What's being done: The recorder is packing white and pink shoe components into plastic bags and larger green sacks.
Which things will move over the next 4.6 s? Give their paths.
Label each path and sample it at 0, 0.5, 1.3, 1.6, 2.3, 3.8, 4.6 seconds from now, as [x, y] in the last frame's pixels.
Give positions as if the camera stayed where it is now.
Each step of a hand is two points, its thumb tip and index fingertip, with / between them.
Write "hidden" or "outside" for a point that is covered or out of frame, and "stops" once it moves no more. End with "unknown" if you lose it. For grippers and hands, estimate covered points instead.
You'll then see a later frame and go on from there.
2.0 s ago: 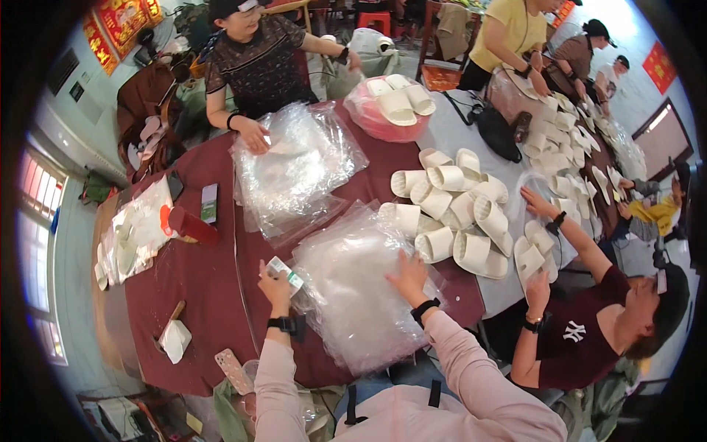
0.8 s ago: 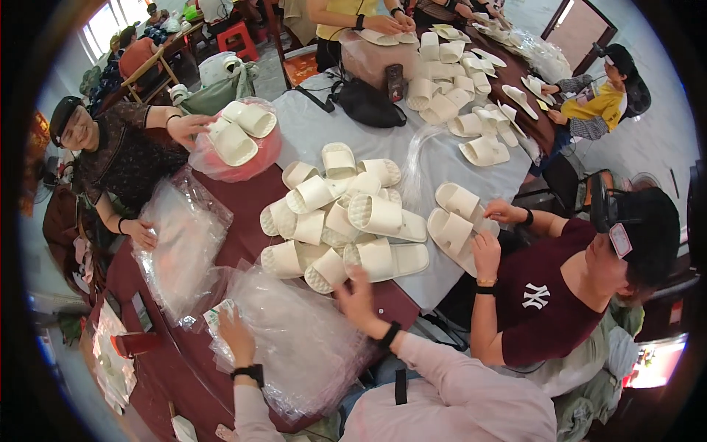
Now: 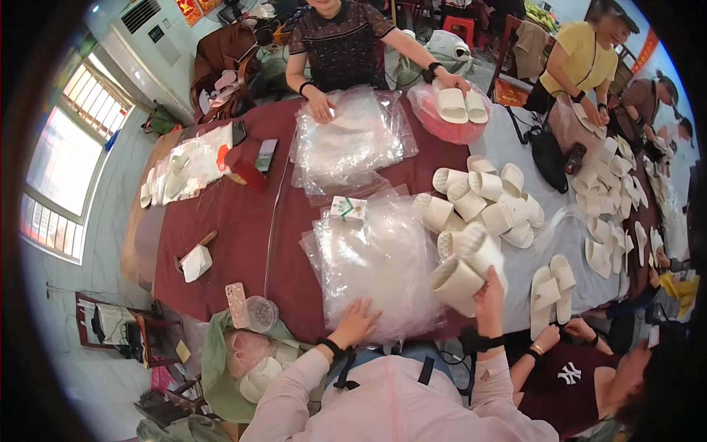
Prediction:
white slipper: [456, 287] [390, 285] [421, 367] [425, 349] [410, 311] [426, 320] [438, 338]
white slipper: [483, 255] [426, 277] [430, 334] [449, 321] [453, 313] [401, 290] [423, 317]
clear plastic bag: [376, 265] [376, 265] [380, 264] [378, 263] [377, 273] [403, 284] [418, 309]
left hand: [374, 325]/[380, 311] [361, 317]/[369, 309] [398, 303]/[402, 289] [404, 312]/[410, 294] [424, 336]/[446, 319] [392, 311]/[399, 306] [410, 326]/[411, 327]
right hand: [492, 267]/[483, 265] [418, 274]/[410, 270] [444, 333]/[437, 331] [448, 326]/[439, 328] [467, 316]/[445, 309] [438, 297]/[435, 281] [426, 347]/[459, 298]

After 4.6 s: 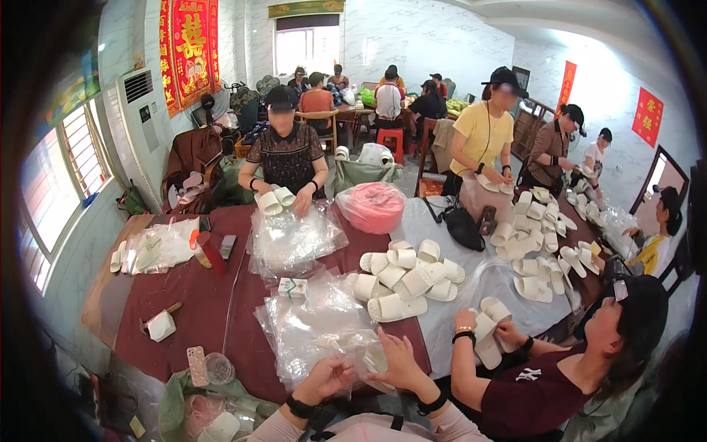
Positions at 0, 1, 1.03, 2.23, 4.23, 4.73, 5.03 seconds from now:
clear plastic bag: [356, 356] [291, 363] [272, 364] hidden hidden hidden hidden
large green sack: [210, 411] [229, 420] [229, 421] [227, 396] [232, 424] [206, 415] [206, 415]
left hand: [346, 359]/[347, 359] [199, 422]/[187, 408] [195, 426]/[182, 414] [185, 438]/[182, 432] [218, 413]/[214, 404] [324, 401]/[319, 391] [330, 400]/[325, 392]
right hand: [364, 376]/[382, 331] [340, 377]/[332, 369] [323, 380]/[311, 374] [220, 430]/[215, 423] outside outside outside

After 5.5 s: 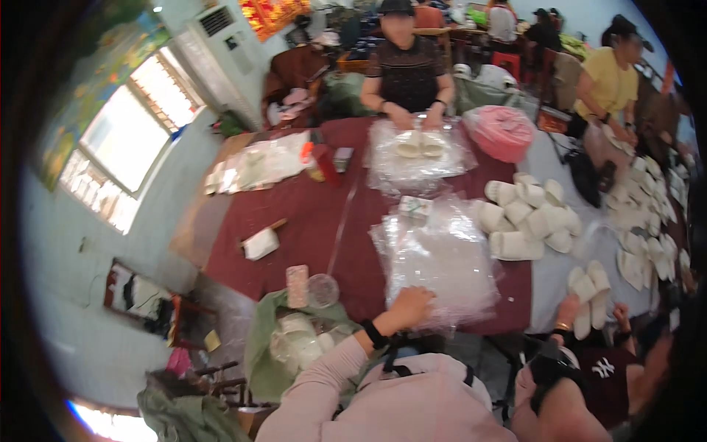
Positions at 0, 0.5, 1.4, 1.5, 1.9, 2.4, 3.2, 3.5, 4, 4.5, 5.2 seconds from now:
white slipper: [516, 245] [516, 245] [503, 264] [517, 276] [510, 282] [517, 257] [471, 341] [501, 330] [467, 316] [473, 297] [467, 273]
white slipper: hidden [519, 211] [519, 211] [519, 211] [524, 235] [519, 215] [471, 293] [498, 275] [490, 277] [490, 260] [501, 256]
clear plastic bag: [436, 263] [436, 263] [436, 263] [436, 263] [436, 263] [436, 263] [433, 260] [432, 260] [434, 255] [437, 258] [464, 260]
left hand: [429, 308]/[433, 297] [415, 313]/[423, 303] [409, 318]/[411, 311] [411, 317]/[412, 312] [411, 312]/[407, 311] [409, 319]/[419, 307] [437, 284]/[443, 276] [446, 281]/[446, 282] [457, 280]/[454, 275] [462, 280]/[468, 270] [475, 299]/[482, 292]
right hand: [470, 388]/[468, 377] [460, 314]/[466, 303] [502, 259]/[515, 248] [513, 263]/[524, 255] [511, 263]/[520, 260] [527, 237]/[518, 236] [491, 314]/[485, 314] [522, 299]/[514, 298] [497, 299]/[486, 300] [504, 278]/[485, 277] [489, 271]/[474, 271]

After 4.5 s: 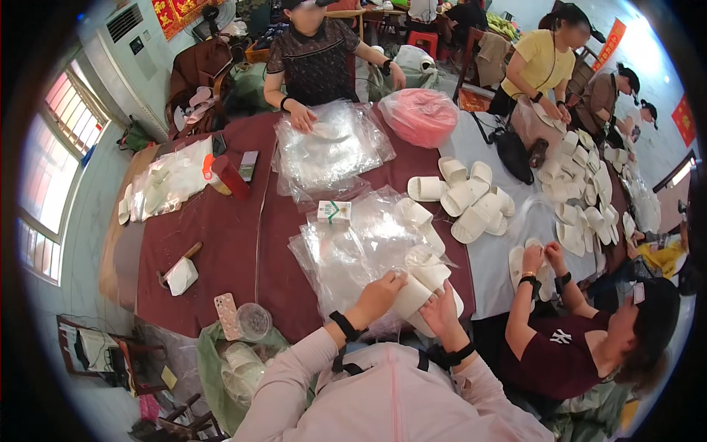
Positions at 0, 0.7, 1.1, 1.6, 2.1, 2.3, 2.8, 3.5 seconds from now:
white slipper: [415, 303] [408, 280] [399, 310] [392, 317] [402, 338] [441, 367] outside outside
white slipper: [432, 276] [443, 269] [424, 291] [421, 306] [443, 332] [492, 356] hidden hidden
clear plastic bag: [370, 265] [399, 264] [396, 291] [396, 305] [402, 311] [434, 330] [448, 395] [353, 403]
left hand: [401, 288]/[405, 277] [419, 310]/[426, 302] [394, 272]/[401, 268] [391, 286]/[398, 282] [380, 289]/[388, 286] [419, 327]/[427, 322] [465, 404]/[473, 396] [398, 435]/[403, 425]
right hand: [446, 279]/[425, 279] [429, 273]/[412, 275] [411, 284]/[414, 264] [430, 309]/[437, 308] [464, 291]/[451, 299] [487, 310]/[474, 312] [469, 379]/[460, 379] [383, 417]/[375, 408]

